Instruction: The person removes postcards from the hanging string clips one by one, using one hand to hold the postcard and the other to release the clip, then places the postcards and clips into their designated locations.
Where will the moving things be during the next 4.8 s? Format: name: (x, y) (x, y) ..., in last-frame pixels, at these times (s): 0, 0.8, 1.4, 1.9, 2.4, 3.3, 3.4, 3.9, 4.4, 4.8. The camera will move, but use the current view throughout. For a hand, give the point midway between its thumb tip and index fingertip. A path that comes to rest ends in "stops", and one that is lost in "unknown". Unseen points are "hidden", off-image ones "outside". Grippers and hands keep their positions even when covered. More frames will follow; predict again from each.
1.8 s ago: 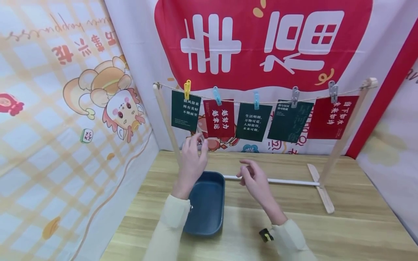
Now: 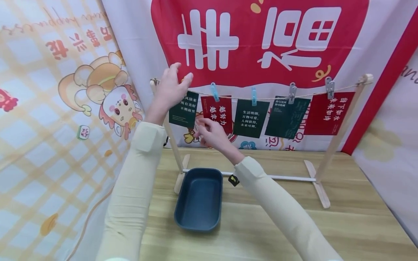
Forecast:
yellow clothespin: hidden hidden hidden (187, 81) (187, 80) (185, 79) (185, 80) (180, 76) (178, 96) (189, 119)
dark green postcard with white text: (184, 109) (184, 109) (181, 109) (182, 109) (181, 111) (181, 120) (181, 122) (191, 135) (211, 150) (224, 167)
left hand: (185, 71) (187, 71) (188, 76) (188, 79) (188, 81) (184, 70) (183, 69) (177, 70) (175, 91) (184, 118)
right hand: (194, 122) (188, 116) (186, 114) (186, 113) (185, 115) (187, 125) (187, 127) (197, 138) (215, 151) (226, 165)

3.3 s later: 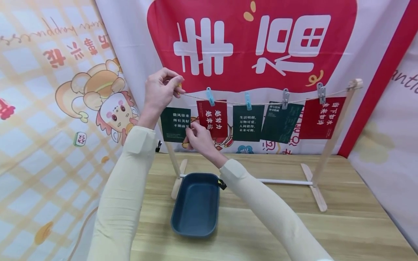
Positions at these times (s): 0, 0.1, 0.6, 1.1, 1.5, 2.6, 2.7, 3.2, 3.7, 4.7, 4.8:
yellow clothespin: (180, 85) (179, 86) (174, 83) (173, 101) (184, 124) (200, 176) (201, 176) (203, 184) (204, 190) stops
dark green postcard with white text: (176, 125) (176, 126) (185, 139) (206, 154) (219, 171) (250, 200) (253, 201) (275, 211) (286, 218) (292, 224) (292, 224)
left hand: (179, 76) (178, 75) (171, 76) (170, 96) (179, 123) (197, 174) (198, 175) (200, 184) (200, 190) (196, 192) (196, 192)
right hand: (183, 130) (183, 132) (192, 142) (211, 155) (222, 169) (254, 199) (257, 203) (278, 212) (289, 217) (298, 223) (298, 222)

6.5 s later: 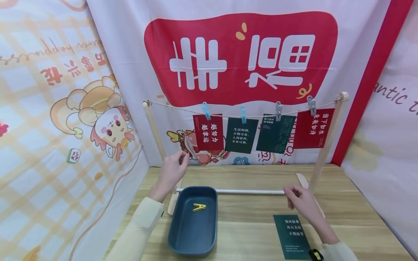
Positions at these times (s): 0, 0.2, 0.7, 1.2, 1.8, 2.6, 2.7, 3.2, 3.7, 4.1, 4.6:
left hand: (186, 157) (185, 152) (186, 145) (189, 138) (191, 127) (198, 104) (197, 101) (205, 102) stops
right hand: (280, 190) (276, 184) (264, 175) (255, 169) (245, 160) (234, 151) (233, 150) (229, 146) (221, 143) (215, 143) (214, 144)

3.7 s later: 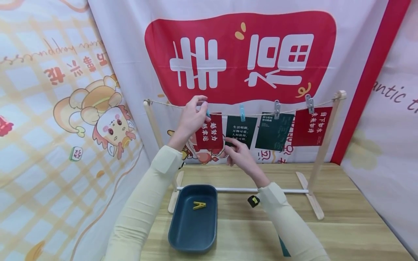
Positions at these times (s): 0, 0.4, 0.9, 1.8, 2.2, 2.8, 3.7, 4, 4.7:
light blue clothespin: (207, 112) (207, 113) (207, 112) (208, 110) (207, 106) (211, 108) (206, 118) (209, 129) (206, 152)
red postcard with white text: (209, 133) (209, 134) (207, 136) (207, 137) (207, 138) (210, 143) (225, 153) (232, 161) (247, 178)
left hand: (205, 101) (205, 102) (206, 103) (205, 103) (205, 99) (207, 100) (199, 118) (201, 129) (200, 153)
right hand: (220, 142) (214, 141) (213, 143) (214, 145) (214, 145) (216, 150) (229, 164) (234, 170) (252, 186)

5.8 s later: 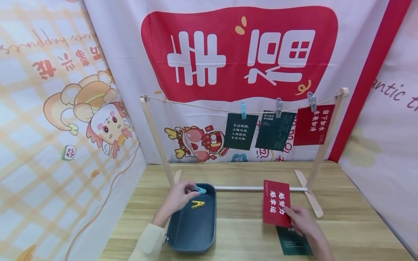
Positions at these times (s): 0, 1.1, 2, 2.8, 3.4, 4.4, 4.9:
light blue clothespin: (200, 190) (199, 212) stops
red postcard with white text: (277, 204) (291, 230) (290, 230) (287, 234) stops
left hand: (195, 189) (194, 207) (194, 209) (194, 185) (195, 172) (195, 149) (207, 141)
right hand: (280, 209) (297, 233) (296, 231) (267, 184) (263, 173) (257, 153) (254, 144)

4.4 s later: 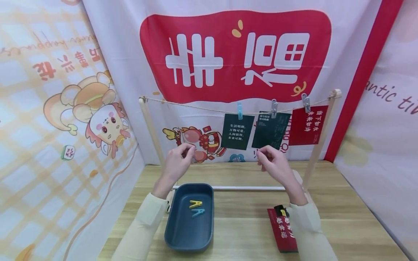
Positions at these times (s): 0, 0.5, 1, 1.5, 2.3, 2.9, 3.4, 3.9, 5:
light blue clothespin: (240, 111) (240, 111) (240, 111) (240, 111) (240, 114) (242, 115) (242, 113) (242, 107) (230, 118)
dark green postcard with centered white text: (237, 132) (237, 132) (237, 132) (237, 132) (236, 132) (236, 133) (236, 135) (237, 139) (248, 159)
left hand: (192, 149) (204, 141) (219, 125) (233, 107) (239, 105) (242, 106) (242, 104) (239, 98) (221, 118)
right hand: (253, 153) (250, 144) (246, 140) (244, 134) (242, 138) (243, 138) (243, 139) (245, 143) (255, 162)

